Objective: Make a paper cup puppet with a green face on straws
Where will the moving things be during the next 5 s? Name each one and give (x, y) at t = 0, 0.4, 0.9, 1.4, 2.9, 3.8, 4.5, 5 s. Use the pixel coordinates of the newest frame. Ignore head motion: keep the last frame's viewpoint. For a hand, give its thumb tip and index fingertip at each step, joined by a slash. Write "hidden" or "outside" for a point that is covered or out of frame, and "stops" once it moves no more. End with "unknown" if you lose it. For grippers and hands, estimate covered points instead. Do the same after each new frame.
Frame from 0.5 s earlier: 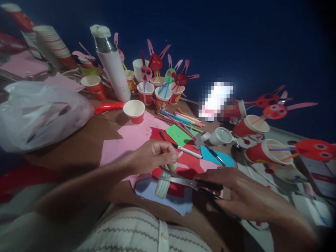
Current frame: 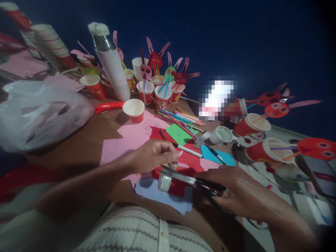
black-handled scissors: (195, 182) (195, 181) (195, 180) (194, 180) (214, 175) (218, 176) stops
roll of clear tape: (165, 181) (166, 180) (165, 177) (164, 175) (157, 161) (160, 166) hidden hidden
left hand: (179, 155)/(176, 163) (178, 155)/(177, 163) (179, 154)/(177, 161) (179, 152)/(178, 160) (158, 133)/(162, 143) (165, 142)/(171, 149) (133, 133)/(136, 128) (129, 129)/(131, 125)
right hand: (212, 189)/(193, 178) (210, 191)/(193, 178) (210, 191)/(193, 180) (207, 188)/(193, 175) (228, 181)/(221, 173) (171, 147)/(173, 146) (174, 153)/(176, 154) (175, 155)/(178, 156)

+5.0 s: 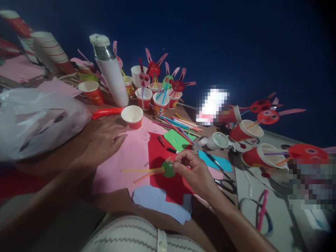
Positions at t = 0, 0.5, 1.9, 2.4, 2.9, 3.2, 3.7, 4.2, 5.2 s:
left hand: (128, 136)/(130, 132) (168, 167)/(165, 158) (165, 161)/(164, 165) (165, 161)/(164, 165) (164, 162)/(164, 166) (164, 163)/(163, 166) (162, 162)/(162, 165) (158, 162)/(168, 160) (153, 173)/(166, 170)
right hand: (174, 163)/(177, 163) (173, 166)/(176, 167) (169, 174)/(168, 169) (169, 174)/(168, 168) (170, 175)/(168, 168) (169, 174)/(167, 170) (169, 175)/(165, 171) (168, 174)/(165, 169) (172, 180)/(169, 172)

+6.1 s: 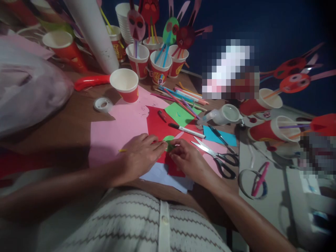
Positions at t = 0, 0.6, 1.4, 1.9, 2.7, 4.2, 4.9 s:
left hand: (158, 152)/(166, 146) (158, 154)/(167, 149) (159, 156)/(167, 151) (159, 157)/(166, 151) (159, 156)/(167, 151) (167, 148)/(160, 147) (169, 142)/(167, 141)
right hand: (173, 155)/(170, 146) (171, 153)/(172, 145) (177, 154)/(177, 145) (181, 156)/(178, 147) (186, 157)/(183, 154) (187, 159)/(183, 161) (187, 161)/(179, 157)

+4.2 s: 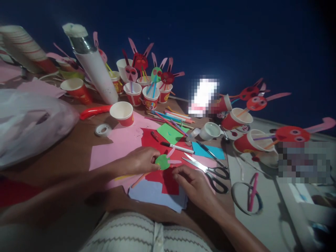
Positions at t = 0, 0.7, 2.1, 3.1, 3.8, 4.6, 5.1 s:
green bunny face on straws: (163, 162) (158, 155) (167, 117) (166, 112) (169, 112) (163, 111) (171, 112)
left hand: (159, 166)/(153, 166) (159, 161)/(158, 159) (174, 127)/(177, 117) (164, 116)/(166, 117) (161, 111)/(170, 115) (169, 120)/(173, 117) (165, 109)/(170, 121)
right hand: (177, 176)/(174, 177) (178, 177)/(171, 174) (175, 121)/(172, 125) (188, 105)/(174, 105) (177, 114)/(173, 123) (178, 112)/(171, 116) (177, 117)/(175, 123)

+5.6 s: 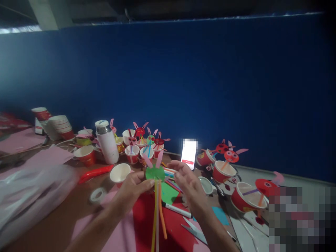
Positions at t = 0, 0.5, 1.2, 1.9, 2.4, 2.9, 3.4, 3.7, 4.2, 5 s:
green bunny face on straws: (155, 174) (160, 174) (158, 170) (151, 164) (157, 169) (159, 171) stops
left hand: (156, 181)/(161, 179) (157, 177)/(159, 176) (165, 190)/(165, 173) (158, 180)/(155, 162) (158, 184)/(161, 172) (161, 185)/(164, 173) (155, 179)/(157, 182) (156, 179)/(159, 178) (156, 182)/(160, 170) (157, 182)/(159, 177)
right hand: (174, 173)/(170, 165) (165, 179)/(173, 162) (168, 185)/(170, 170) (160, 200)/(157, 177) (165, 178)/(161, 176) (162, 181)/(161, 182) (158, 184)/(157, 183) stops

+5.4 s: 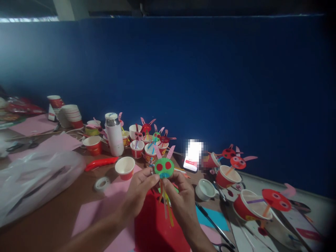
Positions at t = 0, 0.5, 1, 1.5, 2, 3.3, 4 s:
green bunny face on straws: (164, 168) (162, 167) (166, 166) (158, 168) (153, 164) (168, 159) (158, 165)
left hand: (160, 175)/(165, 173) (160, 175)/(162, 176) (158, 170)/(163, 169) (164, 175)/(164, 177) (159, 170)/(159, 171) (152, 163)/(158, 173) (158, 170)/(160, 175)
right hand: (165, 179)/(164, 180) (163, 178)/(163, 180) (167, 177)/(166, 177) (164, 180)/(165, 180) (170, 178)/(168, 174) (169, 175)/(167, 179) (159, 181)/(158, 186)

